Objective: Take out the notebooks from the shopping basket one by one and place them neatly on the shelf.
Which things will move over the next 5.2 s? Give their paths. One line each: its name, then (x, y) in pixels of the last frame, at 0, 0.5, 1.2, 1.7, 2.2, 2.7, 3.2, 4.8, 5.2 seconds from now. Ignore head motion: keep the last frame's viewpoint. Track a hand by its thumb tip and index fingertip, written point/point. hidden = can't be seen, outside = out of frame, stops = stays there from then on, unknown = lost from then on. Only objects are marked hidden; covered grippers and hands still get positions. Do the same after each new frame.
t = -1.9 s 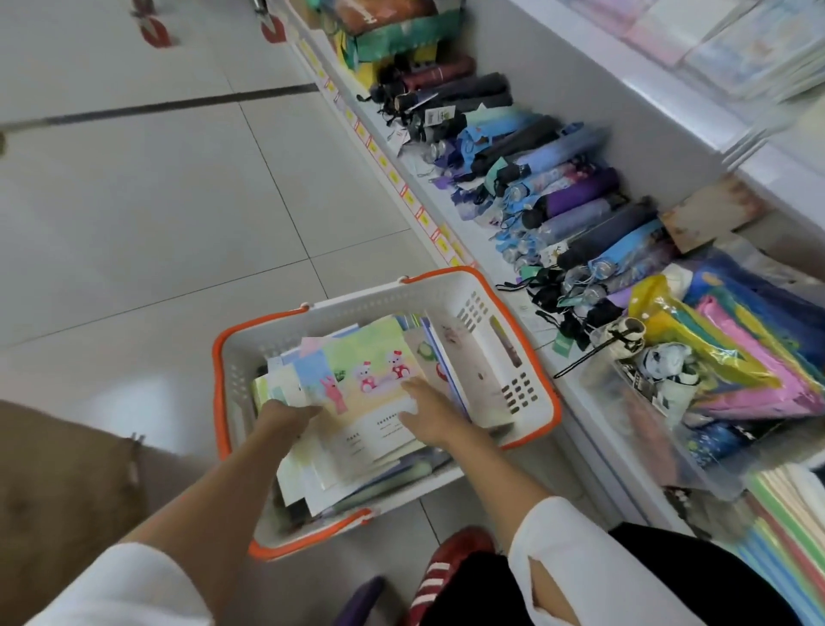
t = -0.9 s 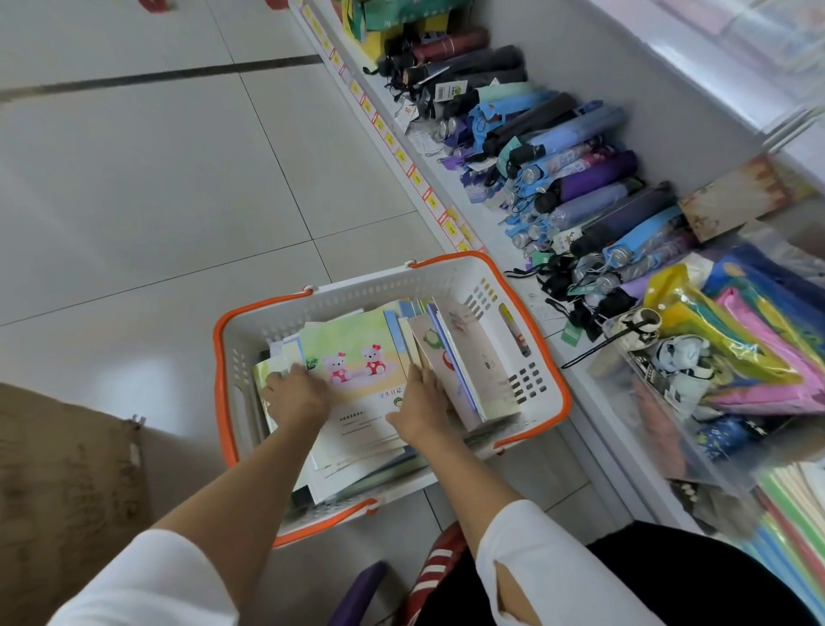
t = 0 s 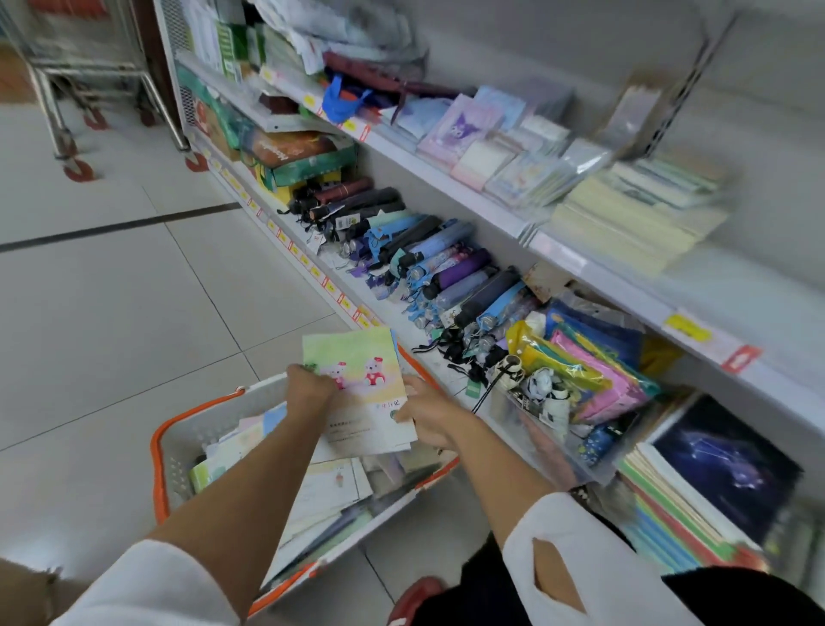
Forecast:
green notebook with two pink bears: (357, 392) (686, 316) outside outside outside stops
blue notebook with three cartoon animals: (281, 439) (281, 439) (281, 439) (281, 439) (281, 439) (281, 439) (281, 439) (410, 349) (632, 309)
left hand: (325, 386)/(310, 378) (633, 278)/(615, 266) outside outside outside (618, 267)/(613, 280) (341, 355)/(342, 362) (372, 362)/(368, 360) (531, 291)/(525, 298)
right hand: (399, 422)/(387, 387) (735, 355)/(731, 317) outside outside outside (717, 295)/(702, 314) (406, 369)/(411, 385) (448, 365)/(443, 356) (640, 329)/(630, 323)

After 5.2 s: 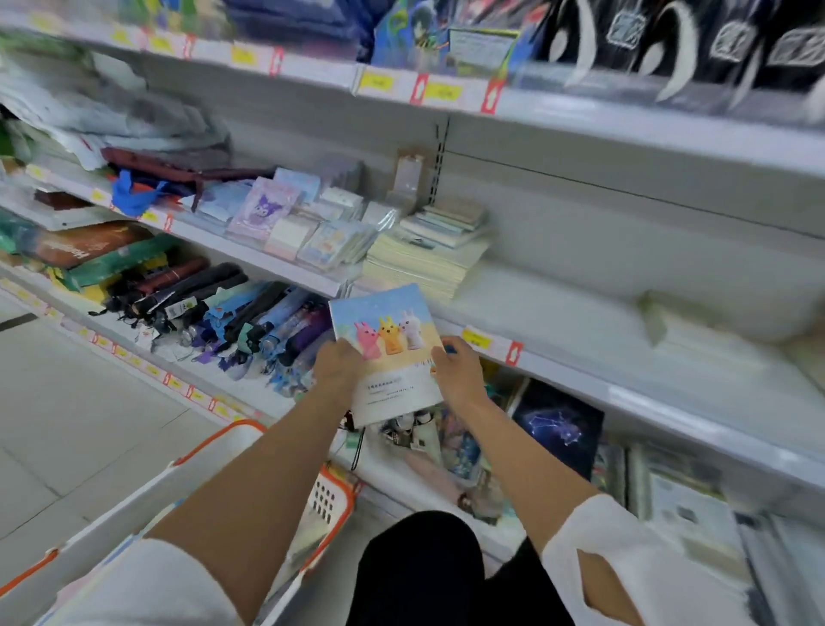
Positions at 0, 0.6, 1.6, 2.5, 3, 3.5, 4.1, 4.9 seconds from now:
blue notebook with three cartoon animals: (388, 354) (665, 312) (709, 321) stops
peach floral notebook: (181, 590) (181, 590) (181, 590) (181, 590) (181, 590) (181, 590) (126, 614) (157, 522)
left hand: (345, 347)/(346, 353) (609, 321)/(602, 309) (669, 321)/(669, 320) (610, 293)/(612, 296) (373, 313)/(370, 318) (195, 465)/(194, 473) outside (138, 535)/(153, 528)
right hand: (436, 355)/(429, 352) (712, 337)/(694, 327) (758, 355)/(755, 346) (706, 302)/(699, 312) (434, 311)/(437, 320) (282, 452)/(283, 457) (201, 590)/(219, 562) (221, 498)/(232, 498)

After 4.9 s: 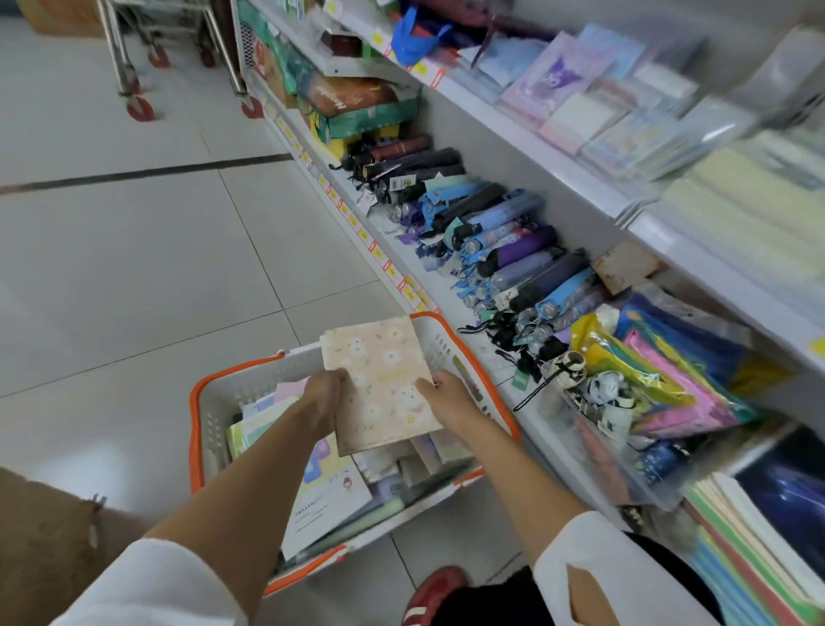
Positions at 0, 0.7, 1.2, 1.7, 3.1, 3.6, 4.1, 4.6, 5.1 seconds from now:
peach floral notebook: (379, 383) outside outside outside outside stops
pale pink notebook with small cartoon: (450, 441) (450, 441) (450, 441) (450, 441) (450, 441) (450, 441) (450, 441) (431, 404) (406, 384)
left hand: (345, 376)/(355, 376) outside outside outside (654, 296)/(657, 306) (391, 369)/(393, 375) (352, 409)/(355, 417) (357, 392)/(362, 395) (396, 375)/(391, 393)
right hand: (416, 381)/(420, 384) outside outside outside (819, 328)/(821, 336) (486, 397)/(485, 394) (439, 427)/(448, 415) (437, 430)/(444, 430) (412, 419)/(419, 427)

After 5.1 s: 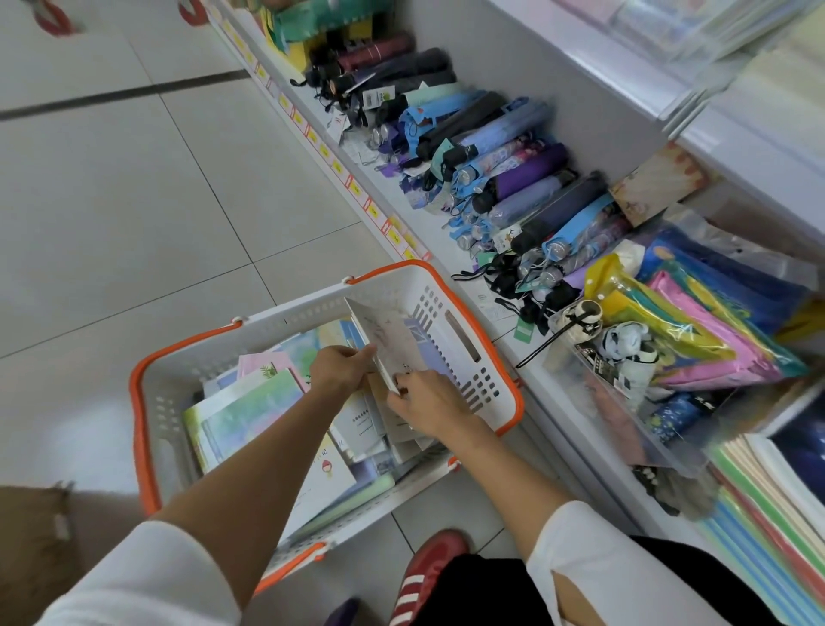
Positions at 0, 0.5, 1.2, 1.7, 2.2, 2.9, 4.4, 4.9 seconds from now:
pale pink notebook with small cartoon: (389, 346) (383, 347) (459, 278) outside outside outside hidden hidden
left hand: (373, 342)/(368, 363) (382, 343)/(371, 357) (418, 267)/(423, 254) outside outside outside (715, 244)/(741, 257) (407, 322)/(405, 321)
right hand: (393, 393)/(403, 400) (389, 385)/(389, 396) (527, 296)/(511, 311) outside unknown

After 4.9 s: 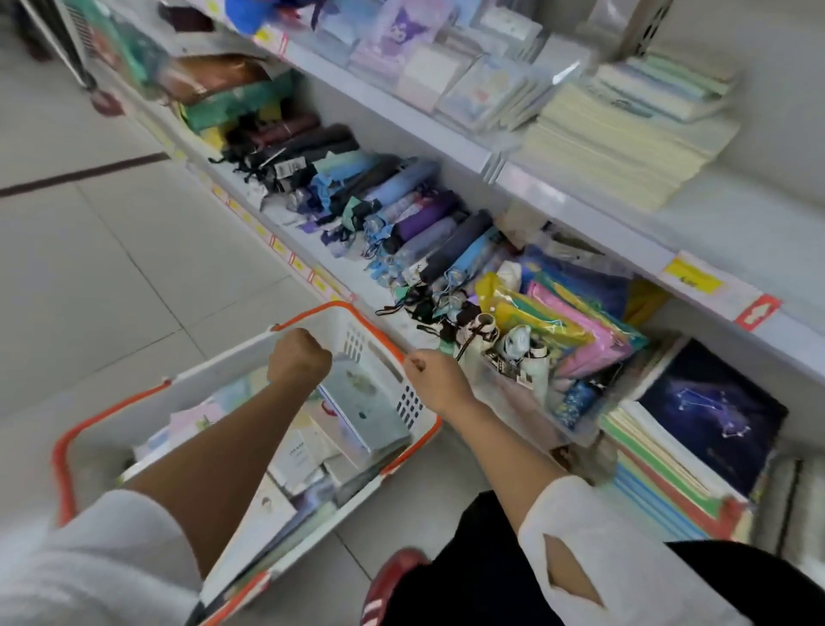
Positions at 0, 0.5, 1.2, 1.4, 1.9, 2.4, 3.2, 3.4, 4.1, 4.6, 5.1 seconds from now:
pale blue notebook with small cartoon: (361, 404) (361, 404) (369, 409) (366, 405) (380, 323) (720, 247) outside outside outside stops
left hand: (321, 355)/(320, 355) (320, 405)/(327, 397) (358, 386)/(343, 389) (339, 400)/(344, 396) (336, 325)/(356, 320) (685, 267)/(696, 264) outside outside outside (465, 209)/(473, 218) (301, 354)/(299, 363)
right hand: (408, 364)/(417, 384) (395, 396)/(386, 393) (402, 395)/(394, 387) (405, 391)/(395, 383) (420, 329)/(424, 339) outside outside outside outside (583, 220)/(588, 230) (370, 369)/(371, 365)

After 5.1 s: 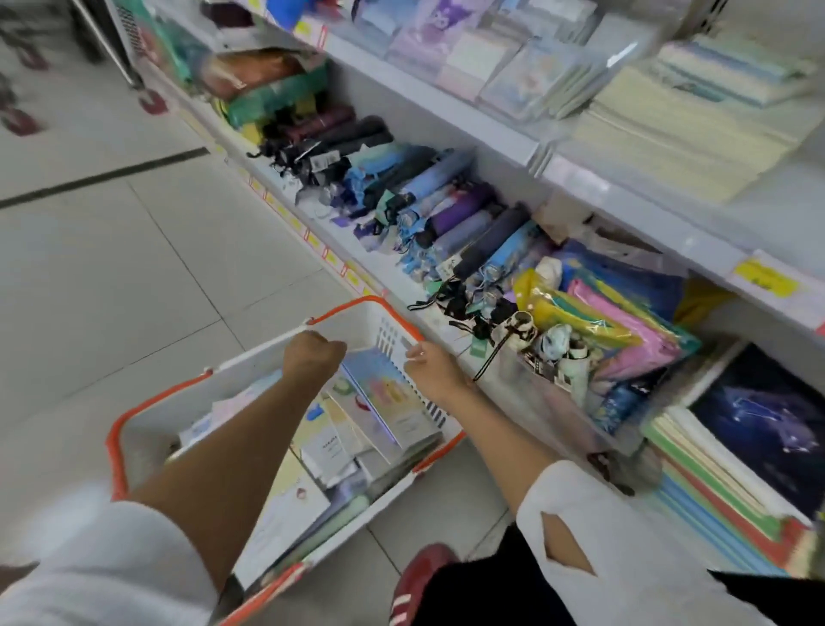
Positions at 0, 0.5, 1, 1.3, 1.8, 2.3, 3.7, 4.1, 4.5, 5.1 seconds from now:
blue notebook with three cartoon animals: (389, 399) (390, 395) (389, 390) (381, 355) (662, 251) outside outside hidden hidden hidden
left hand: (337, 349)/(335, 358) (375, 391)/(365, 389) (372, 384)/(366, 373) (357, 348)/(363, 329) (571, 232)/(604, 213) outside outside (412, 298)/(403, 299) (329, 335)/(321, 332) (325, 391)/(330, 390)
right hand: (405, 366)/(406, 361) (428, 387)/(421, 378) (429, 390)/(422, 378) (420, 363)/(415, 358) (700, 285)/(687, 251) outside outside (455, 296)/(449, 292) (376, 340)/(371, 335) (395, 383)/(388, 379)

